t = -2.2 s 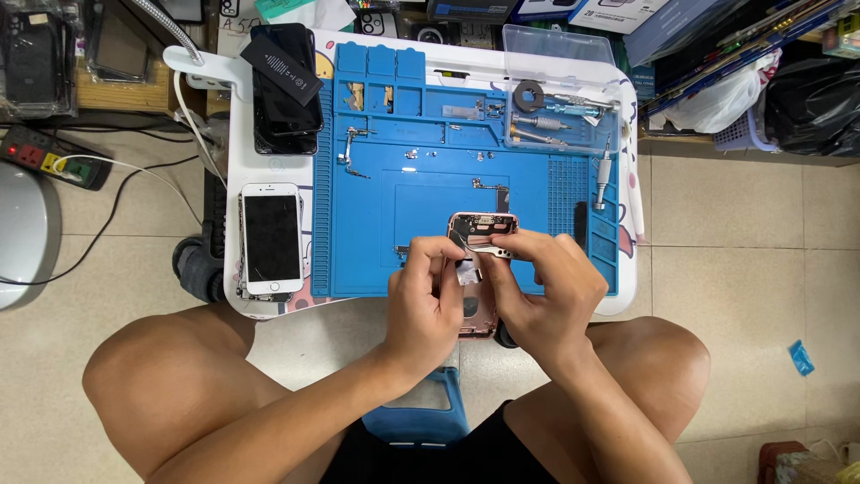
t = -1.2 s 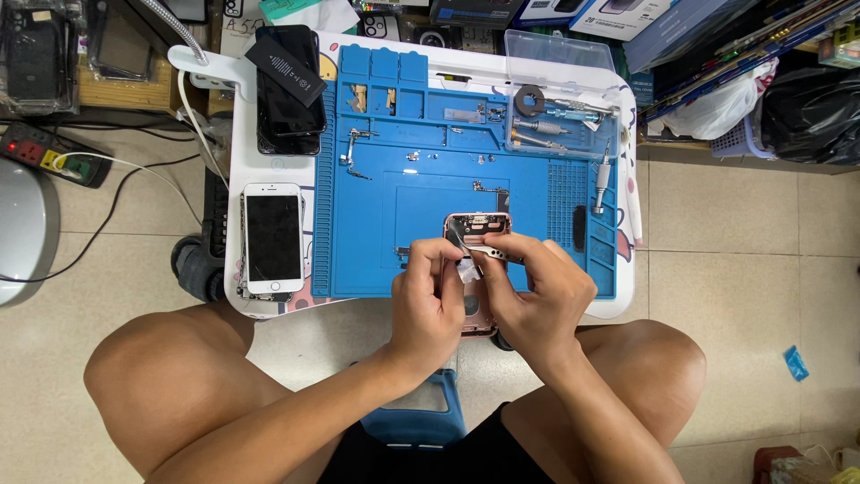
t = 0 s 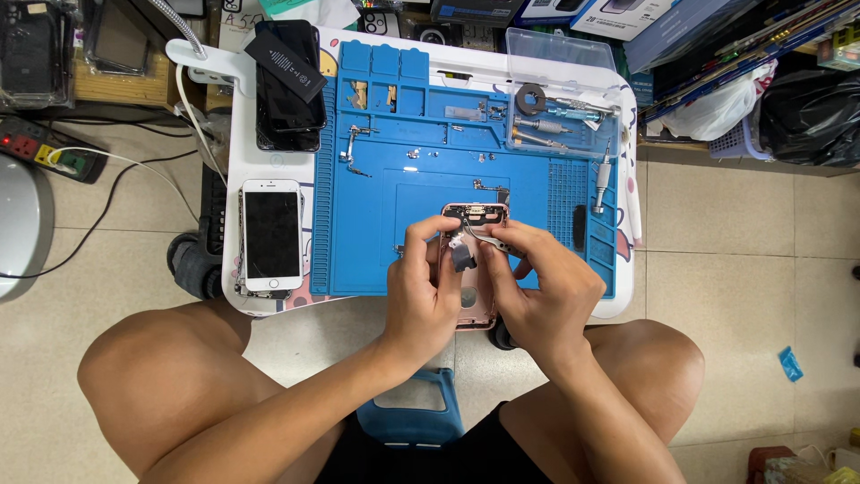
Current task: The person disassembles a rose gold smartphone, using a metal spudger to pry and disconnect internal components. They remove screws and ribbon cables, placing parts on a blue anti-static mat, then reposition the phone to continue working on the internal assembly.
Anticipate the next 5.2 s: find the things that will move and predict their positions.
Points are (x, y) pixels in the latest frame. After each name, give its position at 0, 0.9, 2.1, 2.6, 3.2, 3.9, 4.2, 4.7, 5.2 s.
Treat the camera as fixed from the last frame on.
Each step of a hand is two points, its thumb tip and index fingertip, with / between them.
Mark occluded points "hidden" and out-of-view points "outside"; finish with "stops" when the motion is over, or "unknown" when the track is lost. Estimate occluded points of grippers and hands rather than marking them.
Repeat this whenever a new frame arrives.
rose gold phone housing: (470, 266) (463, 266) (456, 270) (456, 270) (454, 270) (454, 267) (454, 268) stops
curved metal tweezers: (494, 243) (494, 253) (481, 255) (485, 256) stops
left hand: (452, 248)/(458, 227) (442, 251)/(443, 202) (439, 250)/(431, 210) (446, 247)/(430, 218) (443, 247)/(428, 217) (448, 237)/(426, 220) (450, 238)/(426, 218) (448, 242)/(424, 223) (446, 244)/(421, 225)
right hand: (489, 239)/(491, 235) (481, 245)/(476, 233) (475, 252)/(469, 233) (480, 255)/(473, 234) (483, 256)/(470, 233) (479, 249)/(483, 228) (480, 250)/(482, 232) (479, 250)/(483, 231) (477, 259)/(481, 236)

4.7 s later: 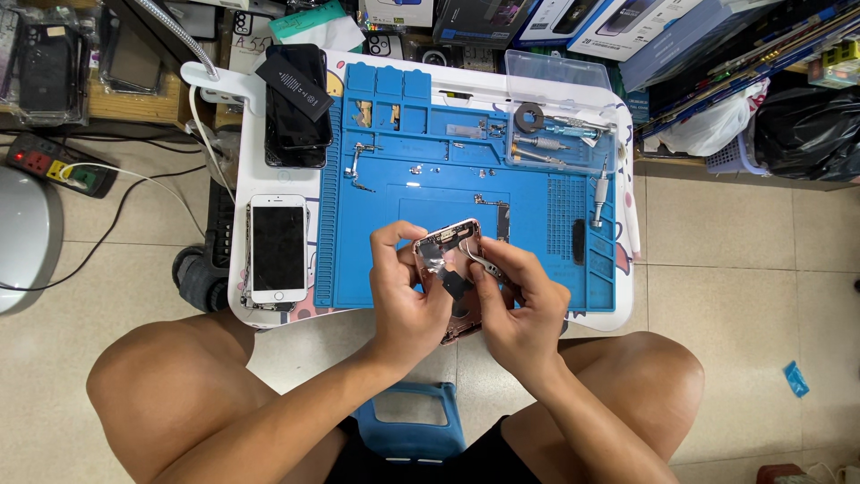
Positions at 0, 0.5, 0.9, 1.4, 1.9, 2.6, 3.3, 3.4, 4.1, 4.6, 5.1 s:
left hand: (448, 255)/(425, 237) (446, 256)/(422, 238) (445, 257)/(421, 239) (439, 254)/(415, 236) (435, 250)/(409, 232) (452, 248)/(448, 224) (441, 246)/(431, 233) (441, 244)/(430, 229) (448, 245)/(445, 227) (450, 254)/(456, 228) (453, 252)/(462, 225)
right hand: (479, 263)/(482, 244) (477, 272)/(481, 249) (476, 272)/(480, 246) (473, 271)/(475, 246) (473, 269)/(472, 242) (479, 271)/(476, 246) (475, 264)/(465, 244) (474, 264)/(466, 243) (488, 256)/(477, 238) (493, 255)/(481, 242) (499, 260)/(487, 247)

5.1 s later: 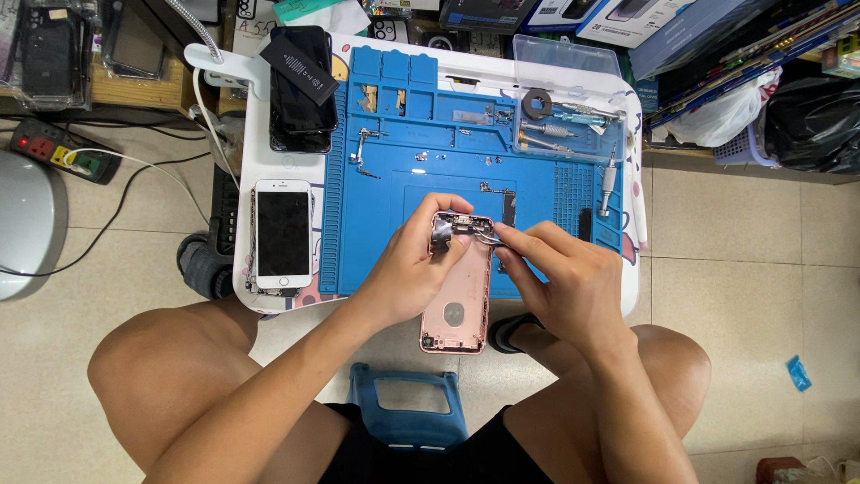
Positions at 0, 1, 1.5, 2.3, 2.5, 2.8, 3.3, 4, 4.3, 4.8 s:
left hand: (461, 239)/(470, 212) (453, 230)/(472, 218) (454, 226)/(472, 218) (442, 218)/(465, 220) (443, 220)/(470, 213) (443, 239)/(472, 211) (476, 258)/(496, 219) (483, 253)/(493, 223) stops
right hand: (508, 248)/(495, 234) (501, 241)/(488, 228) (491, 238)/(485, 225) (488, 240)/(480, 228) (486, 242)/(480, 226) (488, 242)/(484, 231) (503, 248)/(500, 240) (502, 247)/(492, 235) (500, 246)/(491, 236) (495, 245)/(485, 233)

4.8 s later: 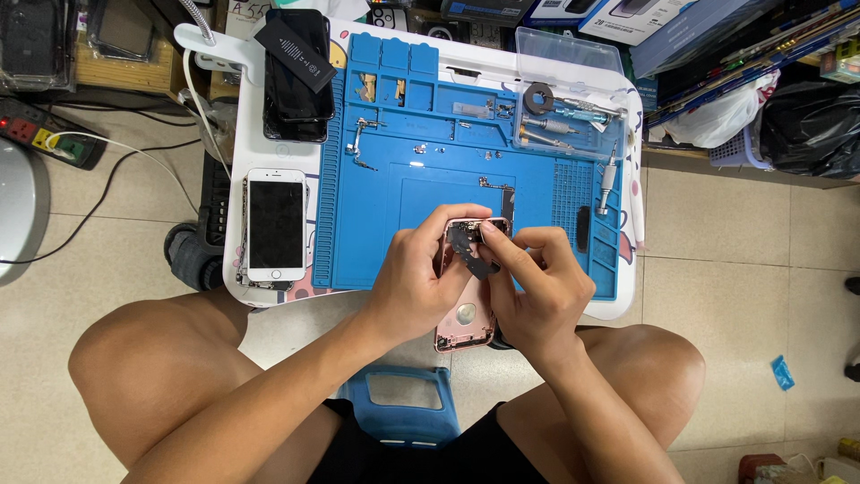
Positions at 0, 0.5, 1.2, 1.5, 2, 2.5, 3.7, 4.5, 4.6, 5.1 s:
left hand: (480, 248)/(490, 219) (474, 245)/(487, 215) (459, 249)/(485, 214) (455, 246)/(481, 214) (457, 254)/(485, 218) (455, 251)/(483, 217) (454, 222)/(478, 205) (461, 242)/(481, 212) (459, 246)/(483, 212) (466, 268)/(499, 215)

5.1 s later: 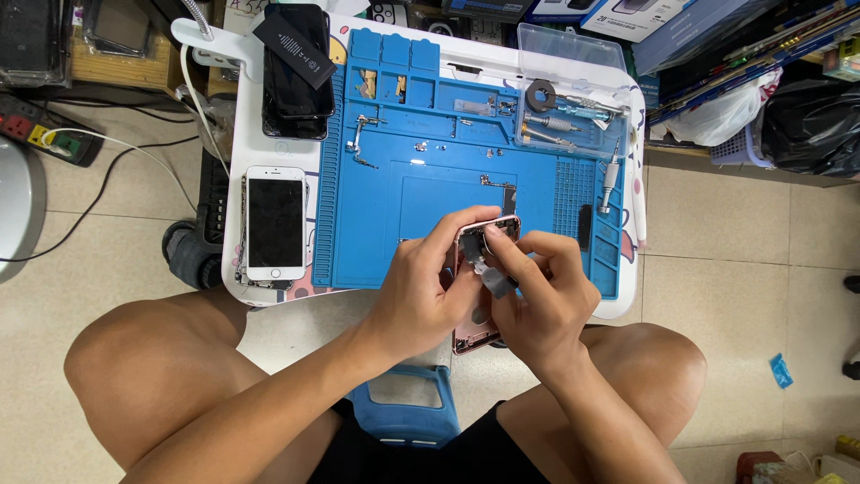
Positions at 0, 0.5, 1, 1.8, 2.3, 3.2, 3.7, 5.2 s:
left hand: (468, 267)/(501, 214) (469, 268)/(494, 216) (470, 261)/(492, 213) (468, 262)/(489, 212) (466, 273)/(489, 218) (463, 267)/(486, 218) (459, 268)/(484, 215) (454, 263)/(472, 212)
right hand: (509, 251)/(492, 236) (499, 251)/(487, 236) (515, 254)/(489, 231) (501, 251)/(483, 232) (509, 250)/(489, 234) (503, 246)/(485, 231) (507, 249)/(486, 234) (494, 242)/(476, 223)

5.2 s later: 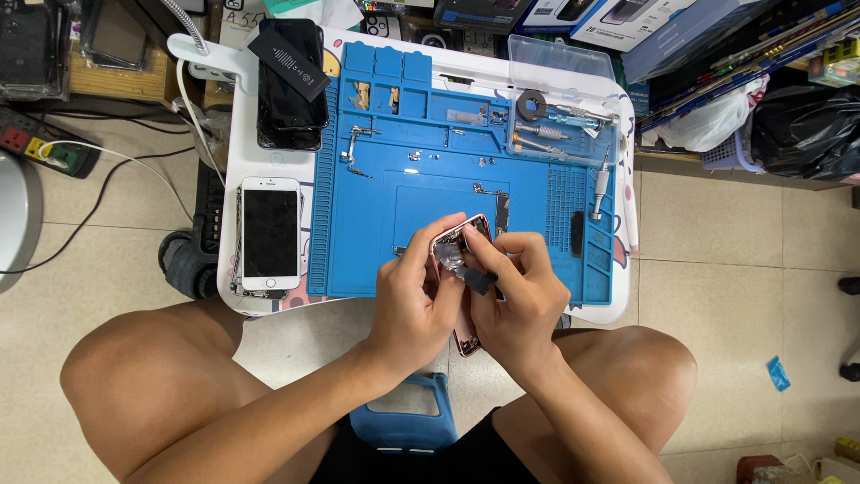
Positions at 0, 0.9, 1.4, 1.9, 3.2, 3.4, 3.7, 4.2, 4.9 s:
rose gold phone housing: (470, 284) (469, 284) (464, 289) (456, 277) (455, 290) stops
curved metal tweezers: hidden hidden hidden (498, 260) (528, 264) stops
left hand: (445, 271)/(462, 221) (451, 262)/(470, 221) (448, 262)/(470, 224) (449, 241)/(454, 192) (472, 255)/(479, 231) (472, 259)/(481, 227) (481, 270)/(486, 229) (478, 265)/(486, 224) (476, 265)/(484, 221)
right hand: (485, 250)/(466, 231) (497, 247)/(465, 238) (482, 248)/(465, 239) (487, 259)/(481, 236) (501, 251)/(491, 226) (501, 253)/(490, 228) (501, 252)/(490, 227) (499, 252)/(488, 226) (505, 257)/(496, 231)

